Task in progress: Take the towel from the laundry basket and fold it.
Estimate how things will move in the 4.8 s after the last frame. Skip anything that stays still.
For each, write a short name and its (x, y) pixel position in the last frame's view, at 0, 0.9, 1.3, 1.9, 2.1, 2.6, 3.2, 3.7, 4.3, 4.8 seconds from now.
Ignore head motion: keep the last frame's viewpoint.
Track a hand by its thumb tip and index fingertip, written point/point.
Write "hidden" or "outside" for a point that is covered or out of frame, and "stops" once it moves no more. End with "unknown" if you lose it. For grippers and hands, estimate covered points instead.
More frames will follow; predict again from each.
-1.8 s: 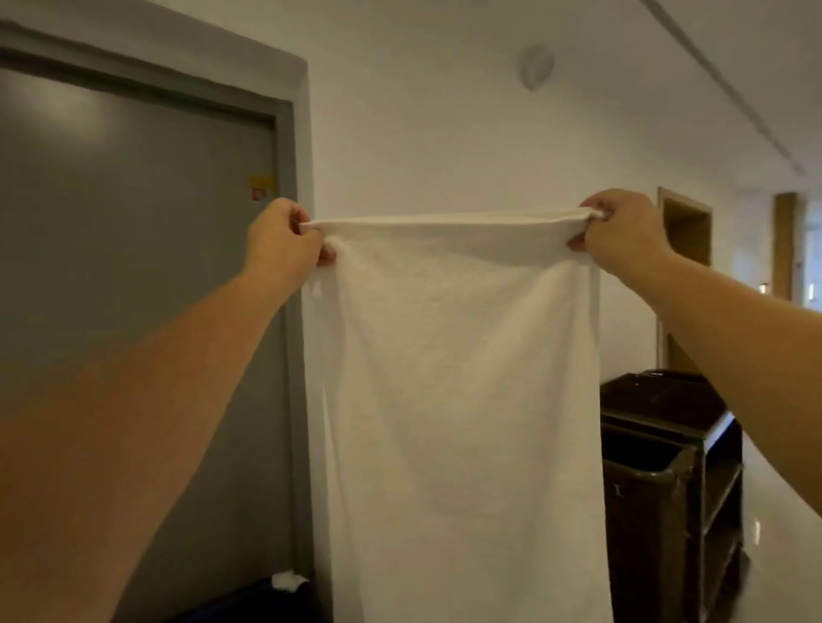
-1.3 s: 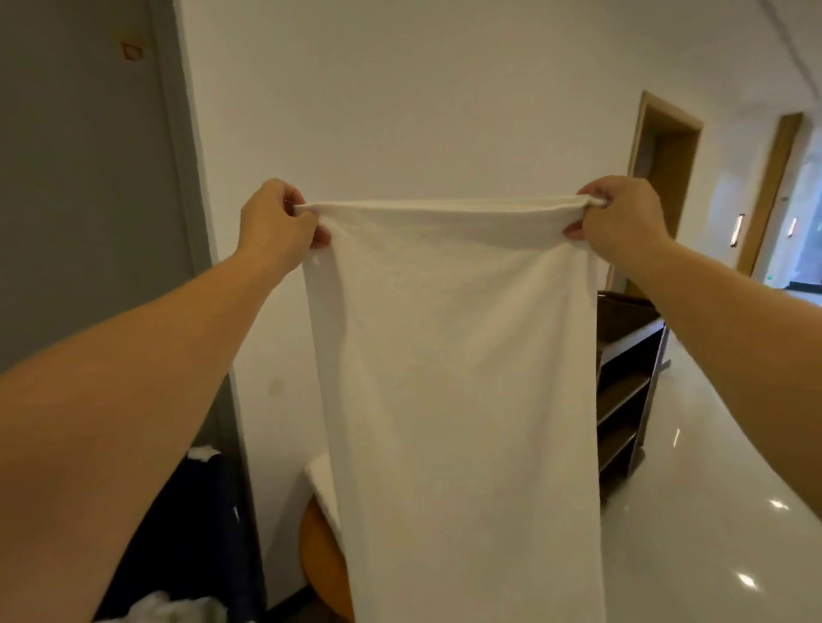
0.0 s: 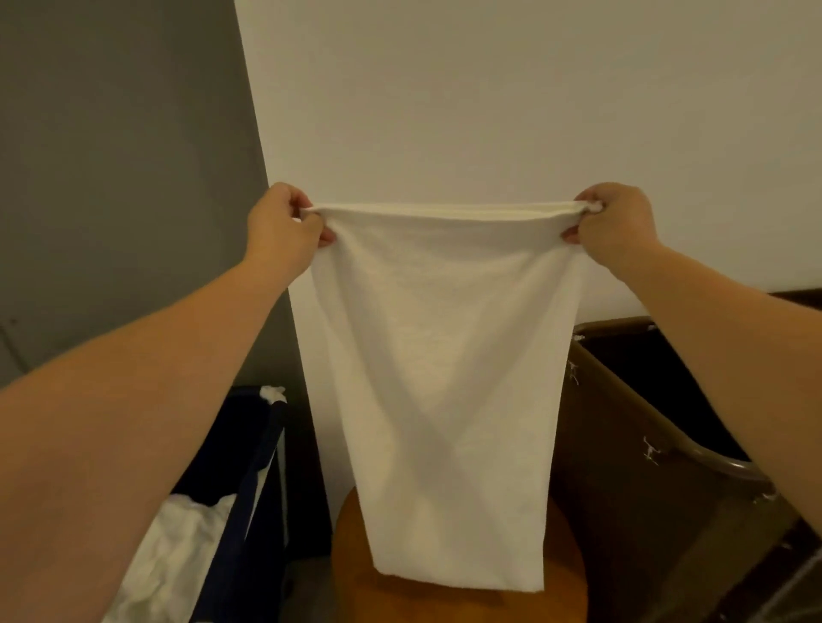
white towel: (450, 385) (438, 383) (442, 414) (446, 461) (443, 480) (441, 484) (443, 479) (436, 483) stops
left hand: (305, 220)/(309, 205) (359, 304)/(361, 299) (367, 363)/(363, 352) (386, 498)/(391, 490) (379, 543)/(393, 529) (376, 449)/(374, 465) (381, 414)/(376, 421) (416, 445)/(407, 429) (439, 497)/(407, 475) (419, 511)/(401, 493)
right hand: (577, 231)/(567, 207) (496, 310)/(494, 302) (489, 355)/(485, 349) (522, 465)/(512, 460) (530, 506)/(516, 504) (485, 451)/(490, 446) (472, 421)/(480, 420) (427, 444)/(433, 425) (440, 484)/(463, 464) (467, 496)/(483, 490)

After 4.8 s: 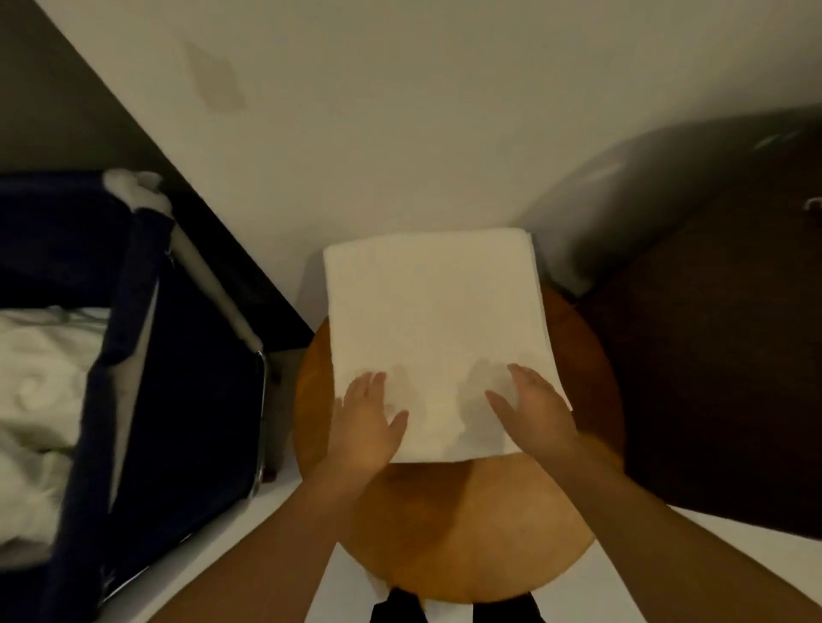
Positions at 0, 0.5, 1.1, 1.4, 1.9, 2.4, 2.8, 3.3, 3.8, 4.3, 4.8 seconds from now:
left hand: (406, 404)/(379, 366) outside/(166, 593) outside outside outside outside outside outside outside outside unknown
right hand: (487, 387)/(512, 364) (438, 429)/(425, 427) outside outside outside outside outside (15, 503)/(64, 473) outside outside unknown

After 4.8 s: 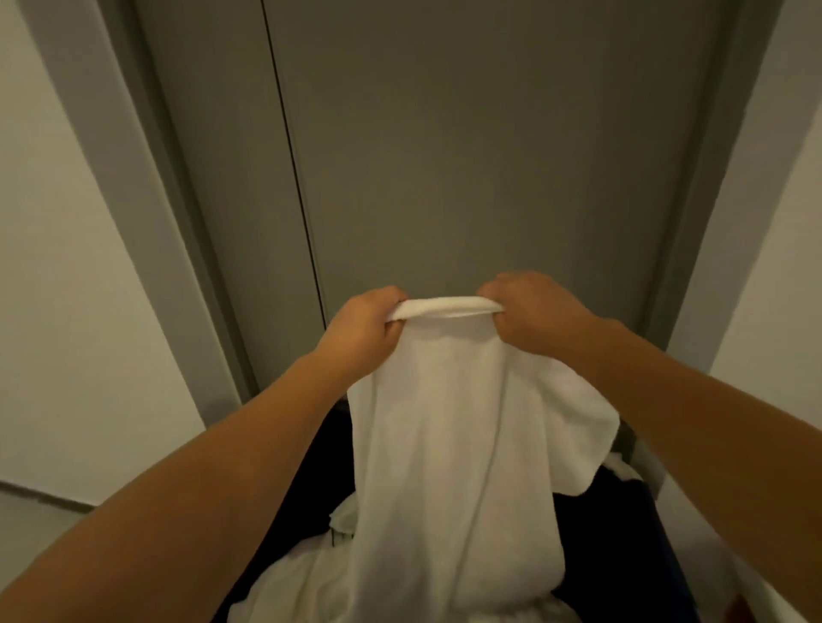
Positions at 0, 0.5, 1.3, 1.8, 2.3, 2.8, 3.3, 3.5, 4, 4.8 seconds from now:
white towel: (462, 456) (419, 388) (446, 428) (452, 403) (472, 415) (446, 413) (465, 384) (479, 378) (448, 414) (474, 382)
left hand: (395, 310)/(402, 305) (313, 223)/(323, 220) (423, 284)/(420, 284) (396, 322)/(396, 333) (449, 265)/(449, 271) (435, 310)/(428, 307) (373, 299)/(367, 304) (349, 291)/(342, 299) (431, 261)/(438, 259) (339, 295)/(347, 303)
right hand: (497, 306)/(479, 303) (580, 277)/(568, 283) (415, 314)/(429, 301) (502, 219)/(509, 234) (503, 276)/(507, 253) (465, 254)/(460, 259) (574, 163)/(573, 186) (617, 138)/(608, 167) (481, 278)/(484, 253) (591, 185)/(585, 207)

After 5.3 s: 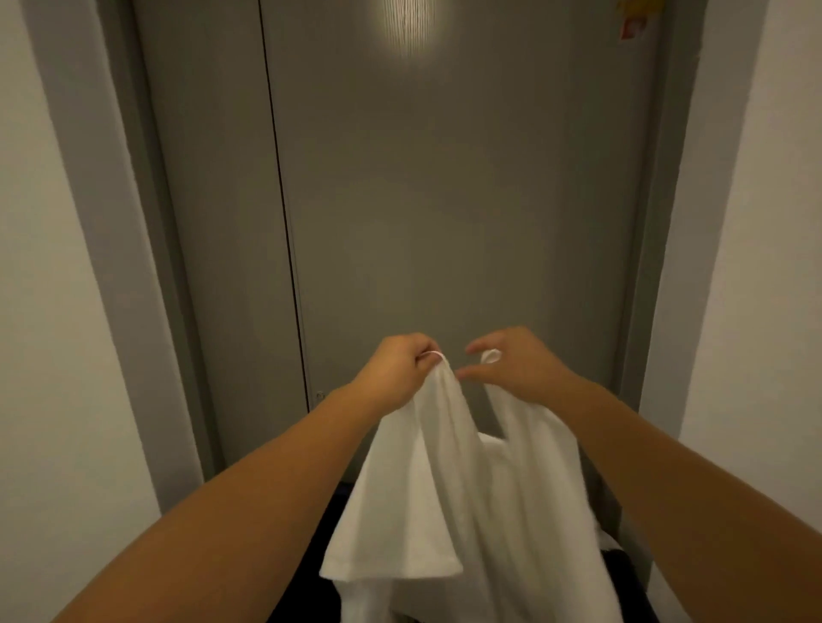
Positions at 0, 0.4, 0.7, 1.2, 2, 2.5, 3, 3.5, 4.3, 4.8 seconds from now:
white towel: (469, 507) (454, 502) (446, 472) (462, 493) (412, 517) (437, 510) (452, 511) (444, 513) (468, 480) (512, 472)
left hand: (435, 349)/(439, 356) (422, 371)/(431, 371) (355, 411)/(363, 419) (357, 373)/(362, 381) (421, 365)/(410, 360) (426, 357)/(424, 354) (448, 380)/(448, 363) (449, 374)/(436, 368) (434, 437)/(435, 445) (475, 478)/(483, 483)
right hand: (454, 375)/(463, 355) (450, 359)/(456, 373) (482, 317)/(492, 339) (512, 336)/(505, 342) (427, 419)/(412, 395) (432, 372)/(444, 389) (438, 367)/(466, 380) (441, 383)/(445, 374) (484, 266)/(493, 270) (520, 241)/(525, 245)

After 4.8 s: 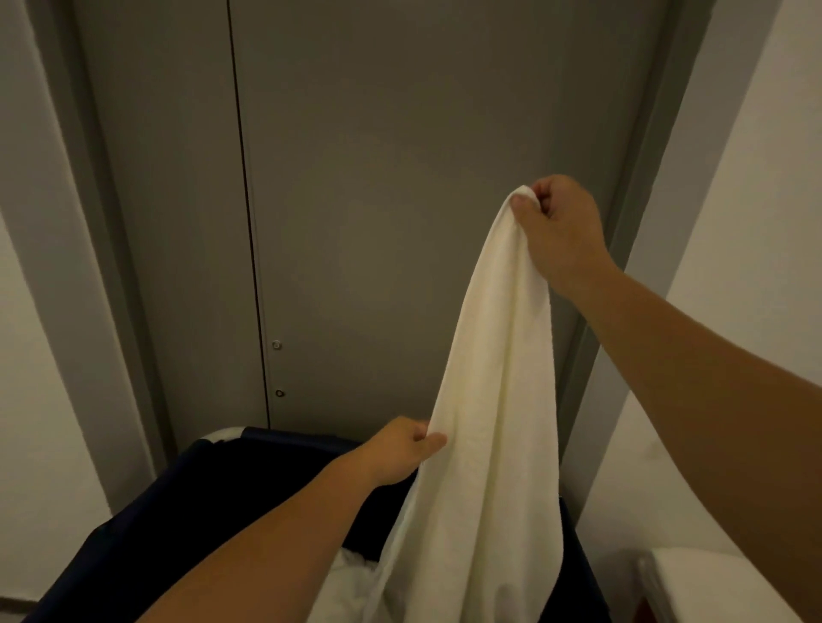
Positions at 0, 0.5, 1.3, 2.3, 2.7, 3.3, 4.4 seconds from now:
white towel: (485, 430) (493, 459) (423, 478) (455, 467) (465, 458) (465, 475) (403, 548)
left hand: (444, 434)/(450, 439) (398, 419)/(402, 415) (426, 349)/(428, 347) (380, 412)/(366, 397) (402, 433)/(396, 450) (326, 473)/(328, 486) (379, 412)/(386, 419)
right hand: (522, 188)/(524, 194) (611, 237)/(607, 241) (476, 313)/(456, 313) (434, 314)/(440, 308) (462, 304)/(467, 301) (474, 290)/(485, 289) (407, 413)/(403, 403)

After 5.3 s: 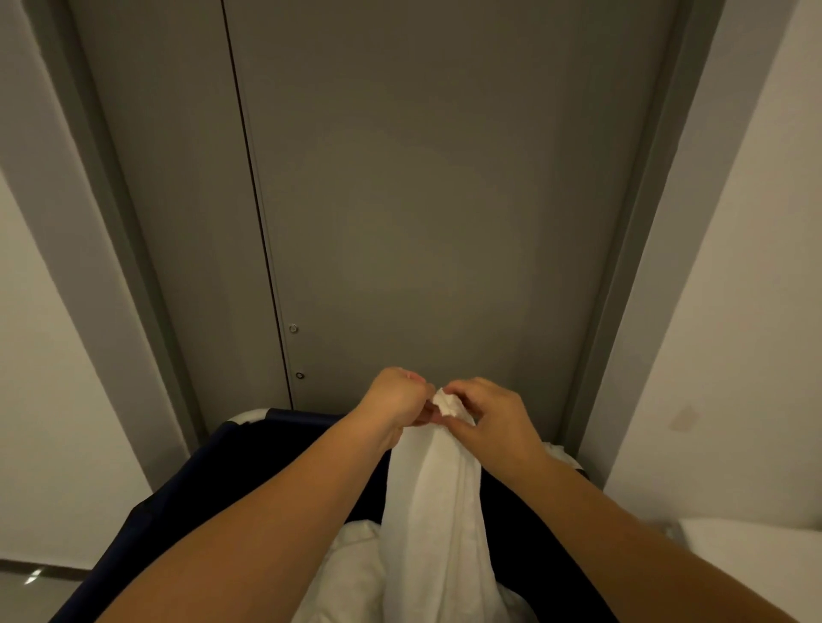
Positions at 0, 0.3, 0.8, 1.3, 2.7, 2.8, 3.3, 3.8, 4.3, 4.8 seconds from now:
white towel: (437, 520) (445, 510) (470, 467) (480, 467) (423, 404) (426, 389) (450, 372) (477, 345) (718, 332) hidden
left hand: (429, 390)/(432, 391) (431, 379)/(432, 382) (432, 419)/(436, 400) (424, 449)/(427, 440) (299, 260)/(296, 253) (290, 233)/(280, 216) (285, 178)/(284, 175) (308, 64)/(317, 70) outside unknown
right hand: (442, 413)/(439, 393) (471, 385)/(460, 379) (501, 312)/(494, 314) (540, 306)/(535, 306) (553, 280)/(552, 263) (553, 244)/(554, 232) (584, 197)/(581, 178) (704, 112)/(712, 99) unknown

